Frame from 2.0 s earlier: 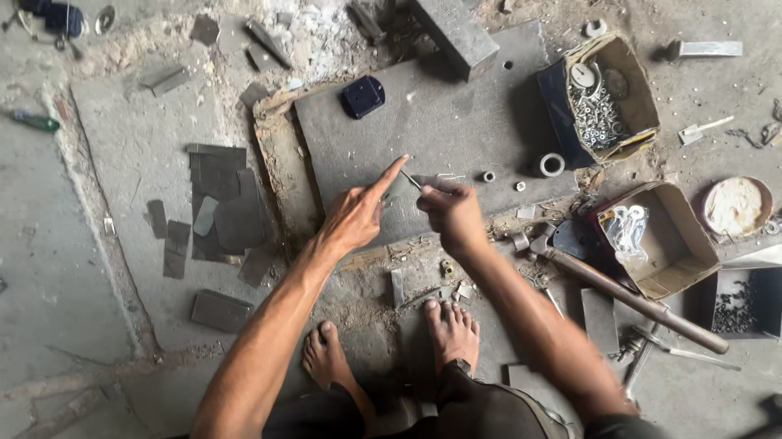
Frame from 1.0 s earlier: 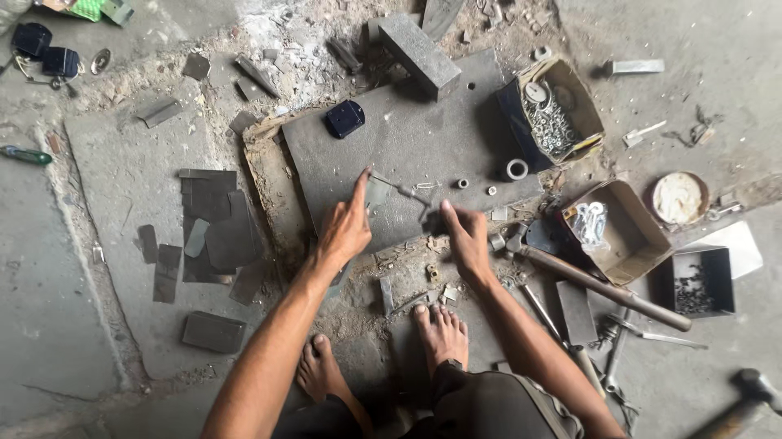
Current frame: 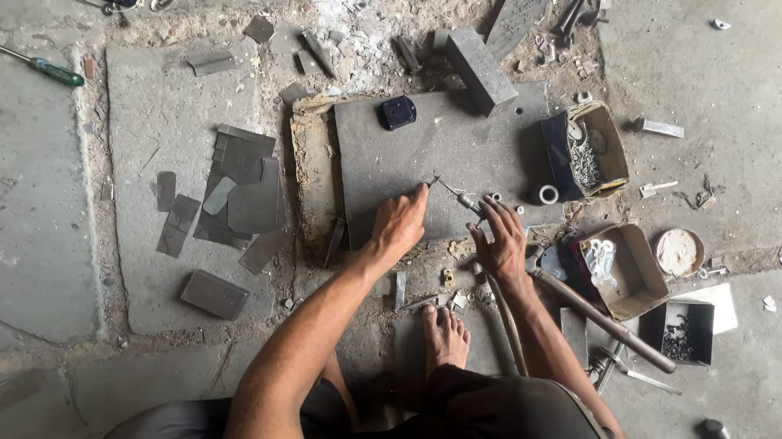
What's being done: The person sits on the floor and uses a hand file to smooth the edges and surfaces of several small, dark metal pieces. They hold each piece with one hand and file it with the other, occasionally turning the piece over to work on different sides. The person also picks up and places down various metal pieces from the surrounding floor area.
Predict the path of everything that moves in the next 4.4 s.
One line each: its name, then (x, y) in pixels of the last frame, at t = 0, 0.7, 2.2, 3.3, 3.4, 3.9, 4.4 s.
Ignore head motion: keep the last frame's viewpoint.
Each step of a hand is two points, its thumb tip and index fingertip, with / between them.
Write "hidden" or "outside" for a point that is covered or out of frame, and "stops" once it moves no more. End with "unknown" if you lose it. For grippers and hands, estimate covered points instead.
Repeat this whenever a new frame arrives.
flat metal plate with holes: (413, 201) (421, 188) (427, 178) (412, 159) (397, 134) (355, 122) (351, 126)
T-handle tap wrench: (466, 201) (476, 192) (476, 184) (479, 159) (480, 136) (429, 118) (422, 121)
left hand: (417, 212)/(421, 181) (426, 215)/(430, 173) (425, 203)/(432, 162) (416, 163)/(425, 127) (402, 136)/(412, 101) (364, 126)/(361, 109) (354, 130)/(352, 93)
right hand: (476, 225)/(488, 207) (488, 200)/(497, 195) (494, 179)/(472, 190) (505, 159)/(494, 177) (506, 153)/(525, 124) (483, 126)/(511, 73) (453, 136)/(453, 116)

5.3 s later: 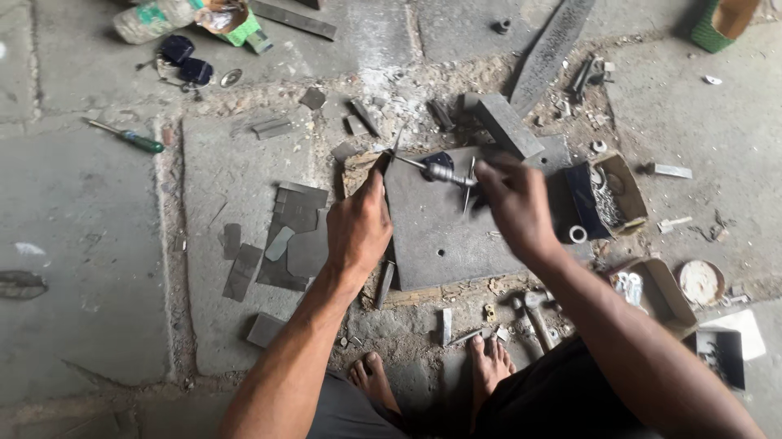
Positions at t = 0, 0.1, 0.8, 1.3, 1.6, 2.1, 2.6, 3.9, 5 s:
left hand: (380, 201)/(378, 170) (379, 198)/(376, 175) (376, 197)/(377, 168) (380, 195)/(382, 172) (379, 200)/(382, 173) (391, 196)/(392, 167) (387, 189)/(389, 178) (390, 190)/(389, 171) (390, 180)/(386, 168)
right hand: (482, 173)/(472, 171) (487, 197)/(481, 172) (488, 172)/(494, 137) (474, 202)/(489, 172) (497, 183)/(496, 163) (456, 201)/(459, 160) (492, 178)/(473, 161) (494, 175)/(469, 165) (526, 182)/(518, 156)

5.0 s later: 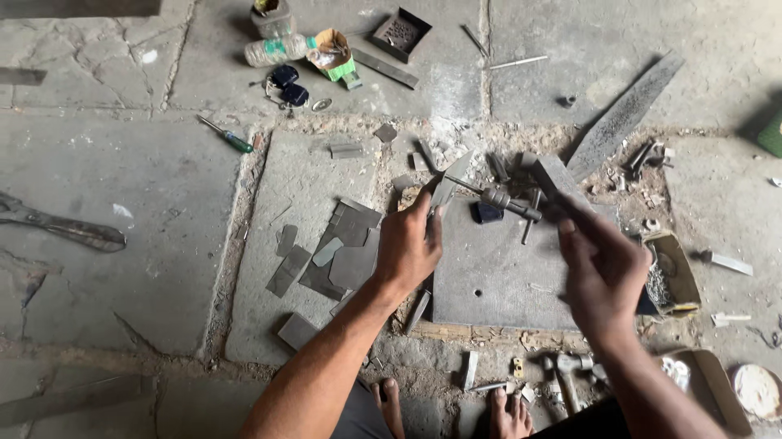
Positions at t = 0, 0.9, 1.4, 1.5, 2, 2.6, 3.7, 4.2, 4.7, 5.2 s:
flat metal plate with holes: (436, 201) (433, 194) (420, 190) (431, 193) (429, 179) (422, 183) (421, 183) (422, 177) (419, 178) (434, 184)
T-handle tap wrench: (499, 199) (507, 200) (497, 198) (503, 194) (493, 178) (492, 190) (479, 184) (477, 185) (494, 185) (510, 192)
left hand: (438, 211)/(437, 199) (430, 208)/(434, 191) (428, 205)/(435, 170) (433, 205)/(437, 188) (428, 197)/(429, 169) (426, 199)/(432, 163) (418, 196)/(416, 183) (418, 191)/(415, 177) (425, 185)/(436, 152) (432, 183)/(459, 156)
right hand: (569, 226)/(562, 202) (531, 203)/(522, 194) (538, 219)/(508, 219) (535, 212)/(529, 184) (548, 204)/(553, 176) (512, 211)/(514, 189) (525, 214)/(521, 184) (531, 213)/(527, 181) (501, 207)/(506, 160) (488, 217)/(506, 192)

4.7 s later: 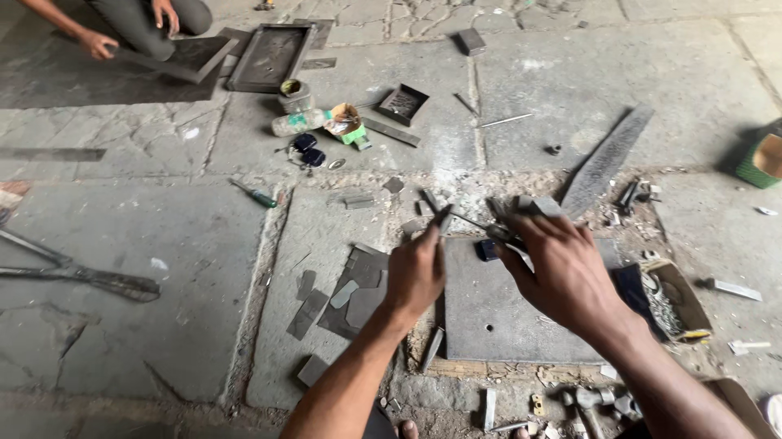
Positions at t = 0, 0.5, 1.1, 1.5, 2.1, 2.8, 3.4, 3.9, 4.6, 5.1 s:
flat metal plate with holes: (434, 234) (446, 237) (439, 243) (443, 243) (441, 238) (421, 258) (457, 318) outside hidden hidden
T-handle tap wrench: (497, 232) (517, 241) (514, 236) (510, 254) (505, 251) (491, 266) (509, 291) (645, 284) outside (448, 380)
left hand: (439, 240)/(446, 210) (445, 236)/(464, 210) (445, 241)/(467, 211) (445, 239)/(465, 213) (436, 241)/(456, 211) (398, 232)/(389, 220) (466, 314)/(451, 284) outside unknown
right hand: (505, 250)/(505, 210) (500, 264)/(514, 241) (493, 262)/(511, 238) (507, 267)/(488, 248) (507, 265)/(509, 270) (485, 266)/(479, 263) (498, 304)/(507, 310) (614, 276)/(604, 295) unknown

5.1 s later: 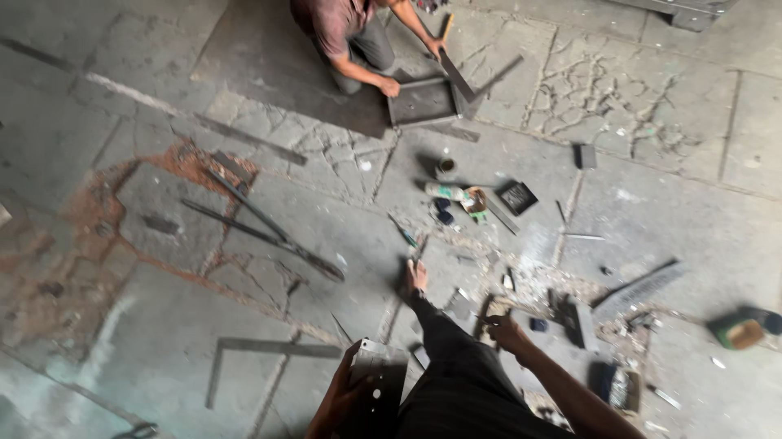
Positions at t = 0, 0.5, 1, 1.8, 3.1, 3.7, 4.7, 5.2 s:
flat metal plate with holes: (376, 390) (304, 302) (280, 204) (273, 246) (337, 211) hidden (372, 325) (418, 331)
T-handle tap wrench: (494, 322) (472, 292) (432, 248) hidden (436, 262) hidden outside (506, 393)
left hand: (371, 379)/(362, 344) (306, 279)/(297, 249) (276, 157)/(278, 173) (289, 222)/(290, 235) (350, 186)/(355, 195) (336, 209)/(332, 211) (416, 315)/(429, 301) (440, 333)/(447, 304)
right hand: (488, 327)/(483, 317) (458, 286)/(464, 280) (426, 237)/(426, 237) (389, 275)/(391, 267) (441, 236)/(436, 242) (406, 282)/(406, 289) outside (521, 392)/(532, 379)

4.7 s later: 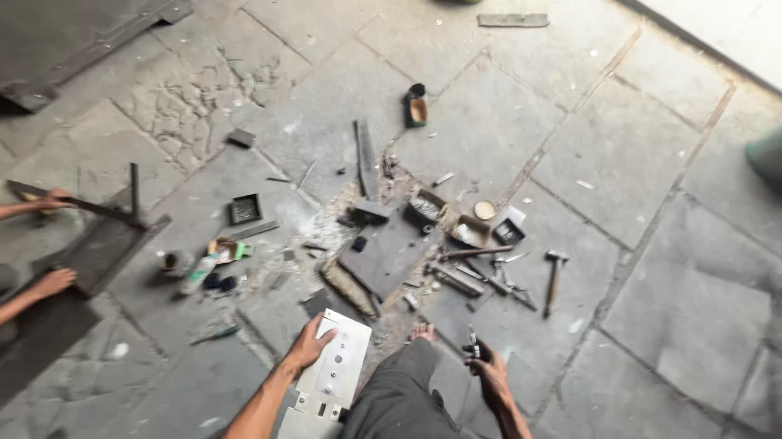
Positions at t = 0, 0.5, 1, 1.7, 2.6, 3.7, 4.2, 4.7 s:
flat metal plate with holes: (328, 376) (354, 327) (377, 287) (373, 266) (377, 230) (379, 237) (375, 254) (379, 248)
T-handle tap wrench: (474, 350) (435, 271) (406, 213) (392, 216) (395, 210) (395, 221) stops
left hand: (338, 323)/(331, 304) (365, 306)/(344, 287) (367, 276)/(349, 263) (361, 250)/(343, 236) (377, 222)/(372, 205) (375, 235)/(371, 217) (374, 241)/(364, 223) (375, 242)/(368, 225)
right hand: (468, 358)/(467, 331) (437, 260)/(430, 246) (406, 219)/(396, 213) (388, 224)/(379, 221) (394, 219)/(384, 208) (397, 227)/(388, 217) stops

